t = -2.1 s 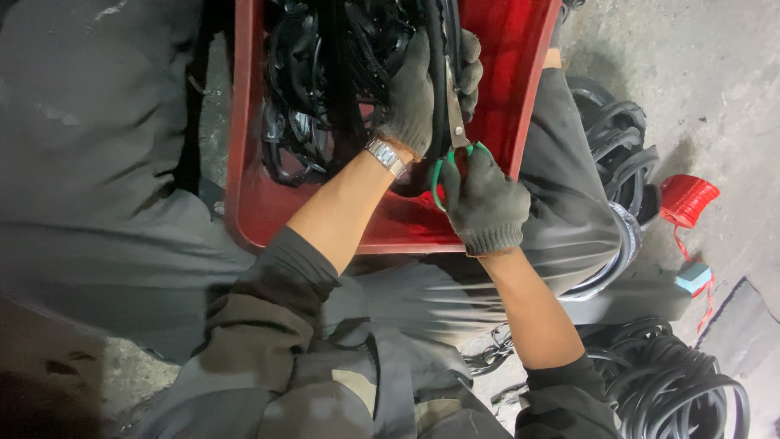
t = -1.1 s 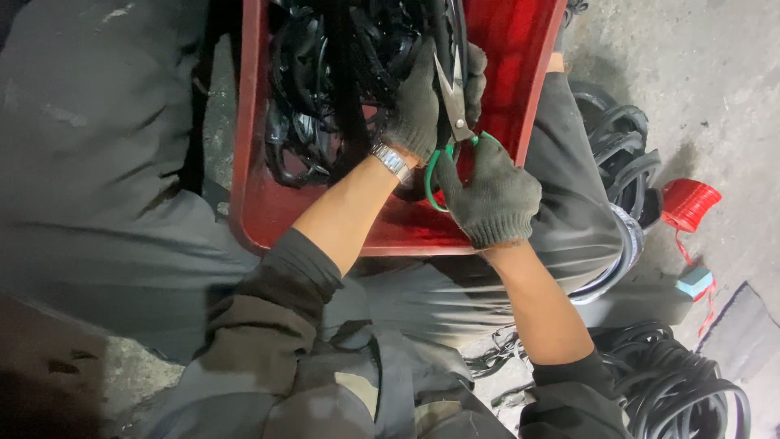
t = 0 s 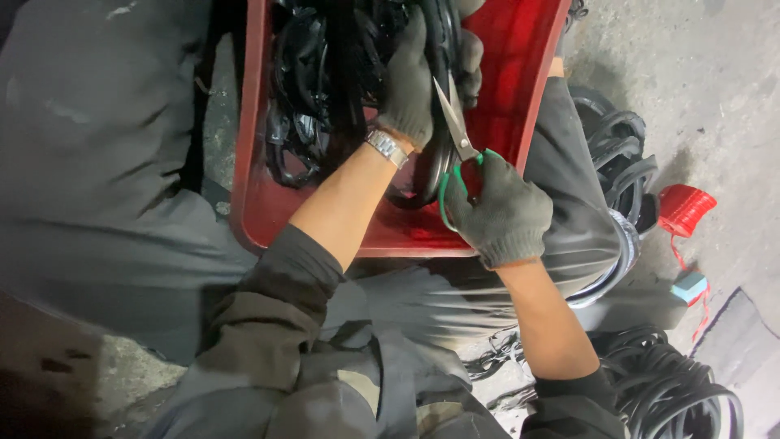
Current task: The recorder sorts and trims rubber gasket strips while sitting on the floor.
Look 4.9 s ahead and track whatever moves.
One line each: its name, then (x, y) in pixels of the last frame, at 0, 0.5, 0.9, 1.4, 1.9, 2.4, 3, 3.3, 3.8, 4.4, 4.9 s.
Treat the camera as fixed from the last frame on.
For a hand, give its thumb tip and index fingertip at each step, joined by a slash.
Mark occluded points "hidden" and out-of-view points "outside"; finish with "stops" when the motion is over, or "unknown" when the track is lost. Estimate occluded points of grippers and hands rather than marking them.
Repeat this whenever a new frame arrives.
green-handled scissors: (463, 145) (463, 137) (458, 125) (461, 125) (466, 125) (466, 150) (456, 127) (457, 114) (464, 102) (466, 153) (450, 132)
black rubber gasket ring: (441, 73) (452, 62) (452, 62) (443, 68) (455, 63) (456, 65) (446, 59) (445, 57) (444, 62) (456, 60) (447, 58)
left hand: (413, 6)/(467, 28) (437, 7)/(490, 57) (435, 21)/(489, 20) (425, 20)/(482, 34) (437, 27)/(488, 45) (434, 20)/(489, 38) (418, 13)/(464, 29) (424, 15)/(472, 37) (429, 21)/(465, 32) (424, 1)/(482, 22) (429, 12)/(479, 22)
right hand: (452, 174)/(474, 170) (442, 162)/(474, 155) (436, 153)/(473, 146) (444, 153)/(468, 152) (447, 152)/(475, 150) (447, 172)/(476, 166) (432, 156)/(470, 149) (433, 144)/(467, 140) (447, 134)/(475, 133) (448, 176)/(471, 172) (428, 160)/(462, 154)

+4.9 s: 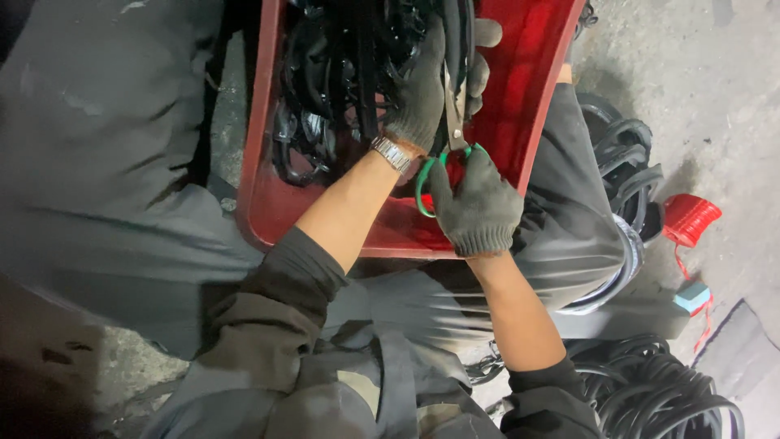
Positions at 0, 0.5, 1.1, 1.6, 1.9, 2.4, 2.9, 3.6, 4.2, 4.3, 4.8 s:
green-handled scissors: (456, 137) (463, 122) (466, 138) (464, 115) (466, 110) (470, 137) (460, 107) (463, 120) (467, 131) (466, 141) (463, 158)
black rubber gasket ring: (456, 63) (451, 70) (449, 67) (452, 68) (450, 70) (448, 72) (444, 71) (449, 67) (436, 72) (429, 78) (450, 68)
left hand: (440, 18)/(488, 29) (437, 24)/(481, 36) (426, 7)/(467, 33) (399, 44)/(463, 16) (418, 30)/(471, 40) (433, 20)/(468, 38) (423, 26)/(463, 36) (424, 18)/(464, 29) (407, 8)/(461, 26) outside/(455, 9) (426, 0)/(483, 19)
right hand: (434, 163)/(467, 158) (444, 151)/(469, 148) (446, 166)/(476, 162) (443, 144)/(479, 141) (446, 142)/(478, 140) (453, 167)/(478, 161) (438, 140)/(476, 130) (442, 149)/(479, 148) (452, 160)/(475, 162) (453, 167)/(475, 167) (447, 183)/(470, 179)

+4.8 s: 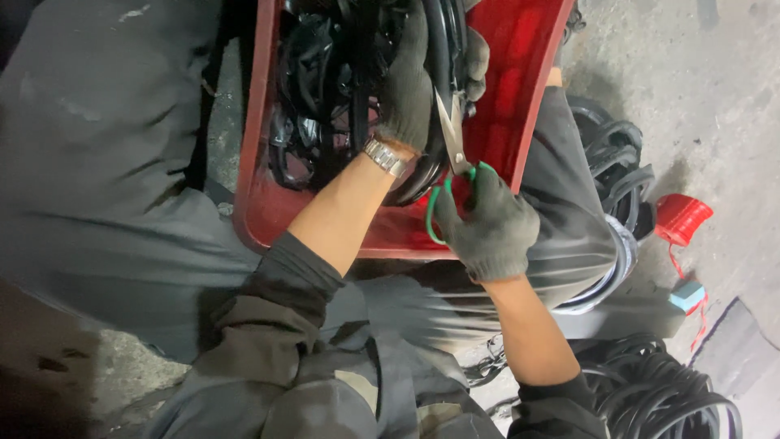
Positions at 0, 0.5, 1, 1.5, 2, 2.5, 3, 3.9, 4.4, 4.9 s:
green-handled scissors: (458, 161) (449, 140) (457, 140) (452, 138) (456, 115) (455, 126) (452, 127) (459, 128) (459, 153) (457, 138)
black rubber gasket ring: (444, 73) (436, 71) (434, 76) (436, 74) (437, 73) (433, 79) (438, 75) (427, 83) (449, 67) (451, 66)
left hand: (419, 7)/(475, 25) (416, 17)/(459, 57) (423, 17)/(474, 32) (413, 10)/(464, 35) (418, 41)/(458, 49) (410, 14)/(460, 37) (418, 22)/(465, 40) (396, 5)/(457, 27) outside/(481, 61) (438, 2)/(473, 59)
right hand: (443, 185)/(465, 181) (430, 166)/(461, 163) (438, 169)/(463, 168) (433, 169)/(468, 165) (438, 148)/(470, 147) (442, 156)/(467, 149) (432, 161)/(469, 156) (455, 157)/(475, 152) (440, 182)/(471, 170) (436, 165)/(474, 157)

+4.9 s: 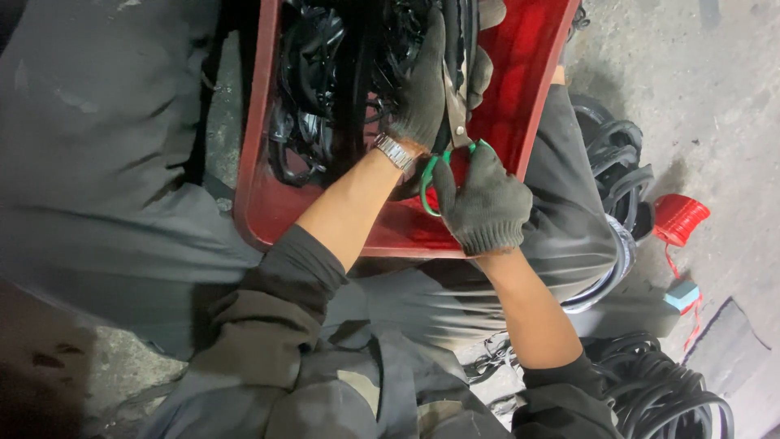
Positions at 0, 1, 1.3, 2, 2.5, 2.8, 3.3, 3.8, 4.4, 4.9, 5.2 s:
green-handled scissors: (458, 134) (461, 129) (467, 115) (475, 126) (481, 92) (486, 104) (489, 94) (500, 86) (501, 131) (541, 142) (467, 164)
black rubber gasket ring: (453, 61) (454, 60) (456, 64) (462, 71) (462, 70) (468, 76) (466, 76) (475, 77) (466, 77) (462, 78) (438, 82)
left hand: outside/(476, 54) (429, 25)/(487, 25) (444, 27)/(492, 34) (450, 35)/(490, 49) (452, 58)/(458, 61) (457, 60)/(470, 63) (458, 58)/(471, 64) (467, 64)/(476, 78) (447, 49)/(473, 46) (440, 18)/(488, 31) (410, 8)/(433, 14)
right hand: (437, 162)/(475, 154) (437, 158)/(469, 154) (444, 144)/(480, 140) (451, 156)/(481, 157) (458, 125)/(489, 122) (464, 135)/(499, 140) (474, 126)/(500, 127) (484, 116)/(514, 119) (497, 156)/(499, 154) (528, 160)/(505, 163) (465, 192)/(458, 185)

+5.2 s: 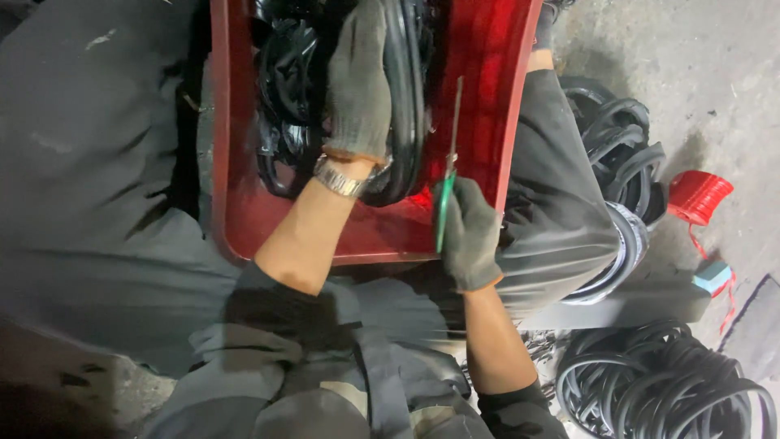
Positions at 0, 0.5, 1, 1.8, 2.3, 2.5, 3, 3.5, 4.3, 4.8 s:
green-handled scissors: (451, 163) (383, 179) (387, 149) (393, 167) (400, 123) (403, 107) (430, 36) (444, 144) (401, 147) (407, 125)
black rubber gasket ring: (407, 85) (357, 82) (372, 78) (379, 78) (387, 72) (390, 71) (401, 70) (426, 90) (407, 56) (408, 48)
left hand: (364, 18)/(396, 18) (319, 3)/(344, 3) (335, 7)/(362, 7) (356, 23)/(359, 19) (367, 16)/outside (373, 13)/outside (385, 15)/outside (408, 23)/(420, 47) (393, 19)/outside (393, 19)/outside
right hand: (451, 191)/(445, 185) (379, 207)/(394, 190) (377, 180)/(395, 165) (387, 194)/(399, 182) (390, 154)/(406, 160) (397, 132)/(410, 145) (430, 59)/(431, 98) (443, 171)/(426, 177) (390, 177)/(400, 171) (393, 154)/(406, 156)

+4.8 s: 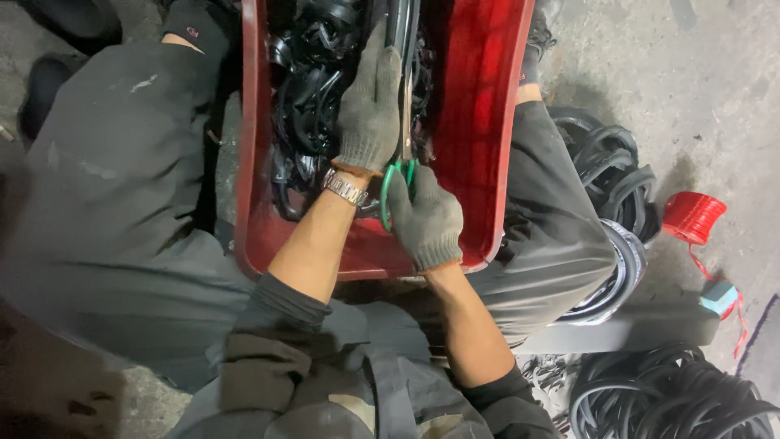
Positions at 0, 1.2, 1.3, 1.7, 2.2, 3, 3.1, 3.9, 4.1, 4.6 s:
green-handled scissors: (406, 149) (443, 91) (435, 120) (440, 167) (400, 173) (431, 75) (423, 104) (408, 181) (399, 171) (435, 83)
black rubber gasket ring: (405, 83) (417, 94) (413, 102) (423, 99) (396, 91) (415, 94) (406, 96) (411, 86) (399, 86) (419, 89)
left hand: (390, 60)/(382, 22) (398, 62)/(404, 57) (401, 60)/(405, 58) (414, 71)/(424, 64) (385, 59)/(375, 26) (401, 65)/(406, 49) (392, 58)/(407, 62) (397, 64)/(392, 40) (382, 60)/(368, 19) (408, 68)/(396, 31)
right hand: (394, 175)/(407, 177) (449, 109)/(436, 133) (441, 137)/(424, 156) (445, 192)/(423, 198) (392, 199)/(402, 195) (432, 94)/(431, 119) (426, 120)/(420, 139) (401, 204)/(408, 196) (391, 195)/(401, 189) (433, 101)/(435, 119)

